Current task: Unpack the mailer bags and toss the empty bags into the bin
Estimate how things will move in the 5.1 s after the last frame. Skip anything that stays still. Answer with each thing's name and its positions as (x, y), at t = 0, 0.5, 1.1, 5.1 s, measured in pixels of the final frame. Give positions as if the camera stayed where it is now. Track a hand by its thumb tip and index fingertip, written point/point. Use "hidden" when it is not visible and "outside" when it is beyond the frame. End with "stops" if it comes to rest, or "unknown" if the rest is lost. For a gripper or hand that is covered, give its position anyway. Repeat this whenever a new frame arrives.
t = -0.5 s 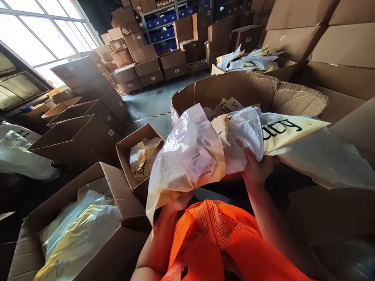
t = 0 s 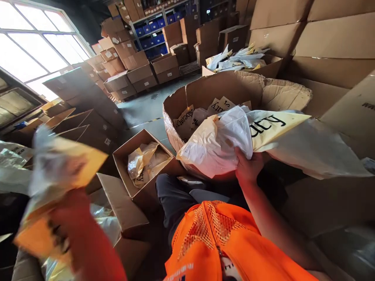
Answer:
white and yellow mailer bag: (216, 143) (216, 143) (219, 142) (190, 121)
translucent white mailer bag: (305, 142) (299, 142) (286, 138) (279, 140)
right hand: (235, 147)/(243, 143) (235, 147)/(243, 145) (236, 147)/(246, 146) (250, 147)/(246, 146)

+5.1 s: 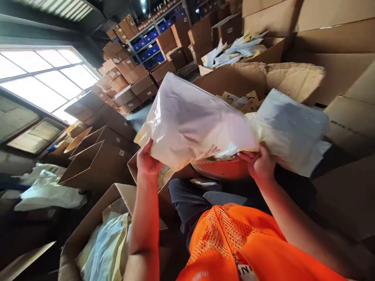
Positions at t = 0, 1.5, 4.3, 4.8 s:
white and yellow mailer bag: (190, 125) (95, 235) hidden hidden
translucent white mailer bag: (290, 131) (284, 127) (342, 109) hidden
white plastic mailer bag: hidden (230, 139) hidden (266, 139)
left hand: (151, 139)/(157, 134) (117, 203)/(117, 207) (296, 157)/(283, 160) (244, 197)/(242, 196)

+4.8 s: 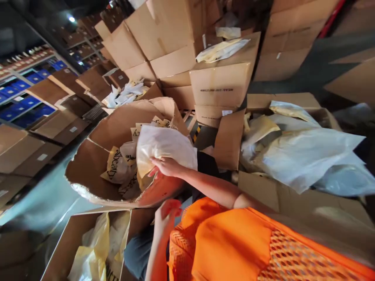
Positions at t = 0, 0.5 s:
white plastic mailer bag: (165, 150) (135, 188)
left hand: (179, 202)/(179, 202) (149, 186)/(160, 173)
right hand: (147, 160)/(147, 171) outside/(108, 260)

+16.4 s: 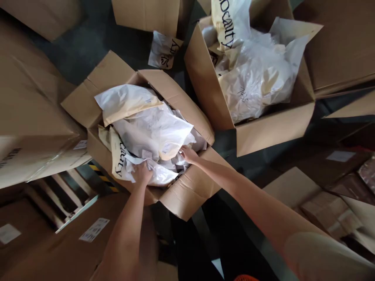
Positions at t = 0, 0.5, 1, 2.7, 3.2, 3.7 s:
translucent white mailer bag: (149, 169) (148, 167) (137, 157) (137, 157) hidden hidden
cardboard box of mailer bags: (151, 140) (150, 138) (149, 128) (152, 139) stops
left hand: (150, 169)/(145, 163) (158, 171)/(144, 171) (107, 204)/(98, 204) (120, 140)/(112, 131) (153, 158)/(136, 140) (163, 156)/(152, 141)
right hand: (180, 152)/(180, 147) (218, 158)/(221, 161) (165, 151)/(167, 140) (192, 132)/(200, 128) unknown

